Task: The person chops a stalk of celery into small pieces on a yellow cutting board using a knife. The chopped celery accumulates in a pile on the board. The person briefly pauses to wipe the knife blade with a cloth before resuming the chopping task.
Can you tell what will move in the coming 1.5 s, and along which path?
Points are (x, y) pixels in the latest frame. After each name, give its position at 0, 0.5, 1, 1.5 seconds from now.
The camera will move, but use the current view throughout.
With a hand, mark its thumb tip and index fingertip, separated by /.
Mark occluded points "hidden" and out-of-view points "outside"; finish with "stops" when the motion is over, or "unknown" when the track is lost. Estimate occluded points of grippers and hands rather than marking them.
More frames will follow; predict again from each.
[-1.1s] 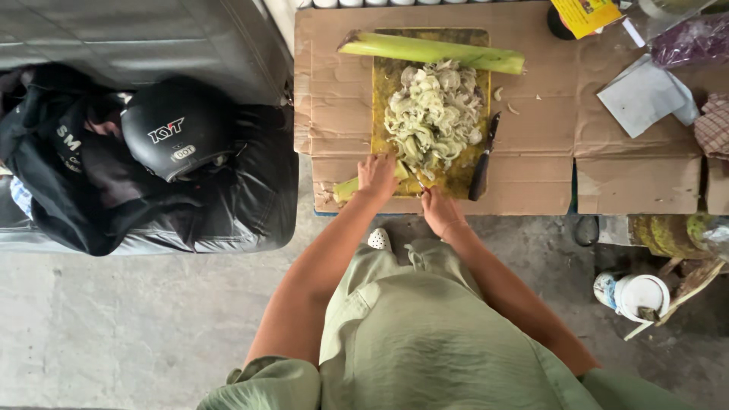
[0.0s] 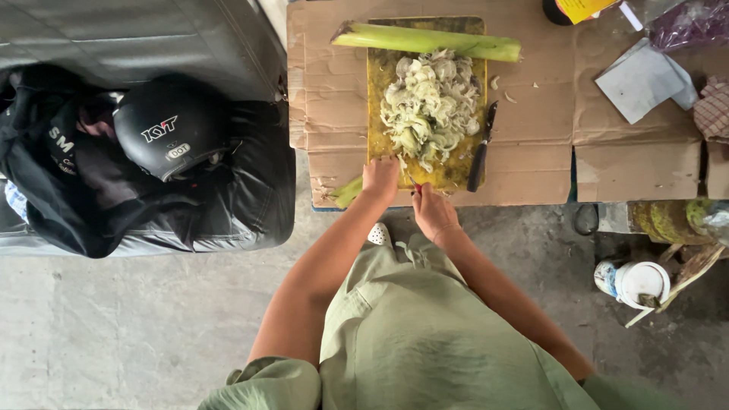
red-handled knife: (413, 182) (415, 171) (455, 142) (467, 137)
short green stalk piece: (363, 183) (364, 185) (371, 170) (377, 176)
left hand: (390, 179)/(392, 165) (390, 175)/(392, 156) (402, 171)/(398, 135) (405, 183)/(399, 137)
right hand: (416, 192)/(423, 192) (421, 185)/(425, 185) (446, 154)/(469, 133) (444, 165)/(465, 140)

